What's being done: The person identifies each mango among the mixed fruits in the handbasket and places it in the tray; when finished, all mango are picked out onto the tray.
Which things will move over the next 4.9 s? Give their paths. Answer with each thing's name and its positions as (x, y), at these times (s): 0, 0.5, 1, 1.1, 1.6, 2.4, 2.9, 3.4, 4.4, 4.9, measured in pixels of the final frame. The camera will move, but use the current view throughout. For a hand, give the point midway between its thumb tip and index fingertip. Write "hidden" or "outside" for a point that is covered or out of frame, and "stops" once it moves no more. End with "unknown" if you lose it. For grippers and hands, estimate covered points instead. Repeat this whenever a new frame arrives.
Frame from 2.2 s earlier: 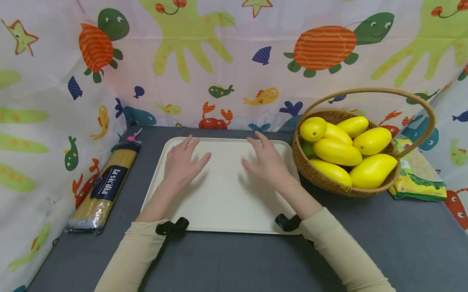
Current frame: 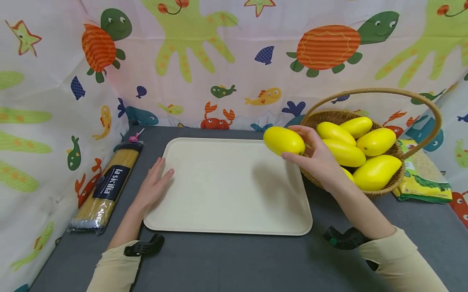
yellow mango: (284, 141) (231, 151) (203, 151) (200, 152) (188, 153) stops
right hand: (287, 140) (230, 150) (202, 151) (198, 151) (187, 153) (188, 156) (190, 155) (201, 157) (317, 142) (369, 144)

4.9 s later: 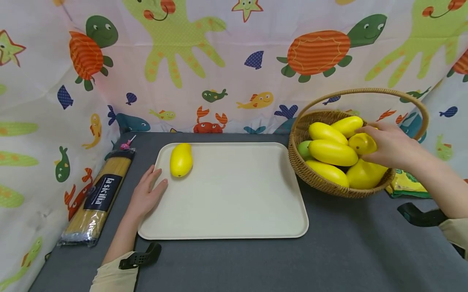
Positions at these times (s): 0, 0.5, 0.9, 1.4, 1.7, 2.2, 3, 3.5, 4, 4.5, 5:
yellow mango: (363, 144) (364, 139) (361, 139) (360, 135) (362, 134) (359, 134) (353, 130) (311, 143) (257, 154) (228, 158) (215, 157)
right hand: (359, 146) (364, 138) (359, 134) (359, 129) (360, 126) (357, 126) (349, 121) (311, 138) (256, 153) (226, 156) (213, 156)

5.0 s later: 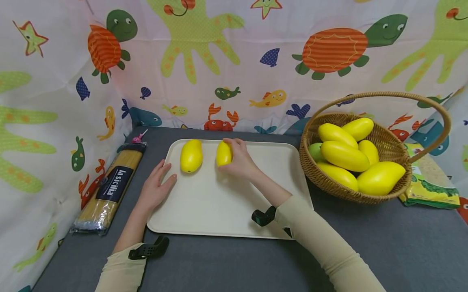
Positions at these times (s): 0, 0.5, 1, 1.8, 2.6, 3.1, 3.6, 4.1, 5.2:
yellow mango: (224, 155) (220, 155) stops
right hand: (223, 154) (219, 154) (216, 154) (215, 155) (214, 155) (216, 156) (217, 155) (250, 155) (346, 157)

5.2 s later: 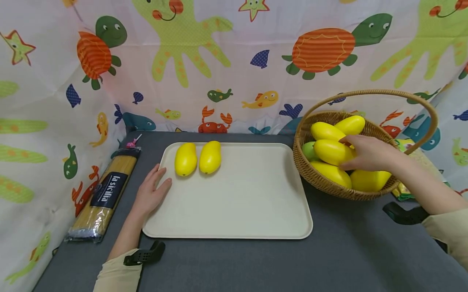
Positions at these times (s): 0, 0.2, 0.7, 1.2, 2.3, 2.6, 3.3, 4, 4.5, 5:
yellow mango: (335, 152) (335, 152) (338, 147) (318, 134) (249, 153) (243, 155) (236, 157) stops
right hand: (339, 155) (342, 156) (344, 142) (330, 126) (259, 140) (251, 142) (242, 145) stops

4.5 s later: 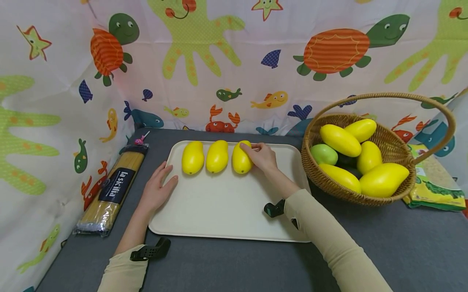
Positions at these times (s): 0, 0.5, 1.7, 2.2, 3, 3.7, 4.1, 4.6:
yellow mango: (341, 140) (341, 140) (341, 140) (341, 140) (346, 136) (322, 143) (288, 157) (274, 162)
right hand: (249, 147) (251, 148) (335, 138) (330, 136) (336, 131) (329, 132) (293, 149) (274, 162)

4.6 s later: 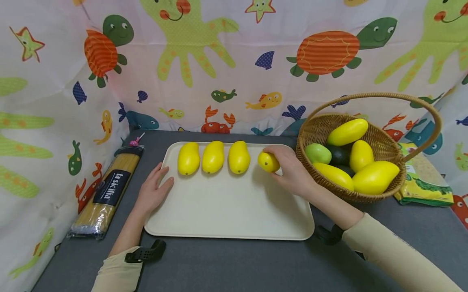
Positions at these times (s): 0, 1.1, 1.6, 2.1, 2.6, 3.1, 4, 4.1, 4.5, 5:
yellow mango: (376, 178) (376, 178) (376, 178) (376, 178) (376, 178) (376, 178) (374, 176) (373, 176) (371, 174) (366, 156)
right hand: (269, 162) (263, 165) (262, 167) (262, 167) (263, 165) (284, 165) (373, 170) (373, 171) (365, 165) (365, 139)

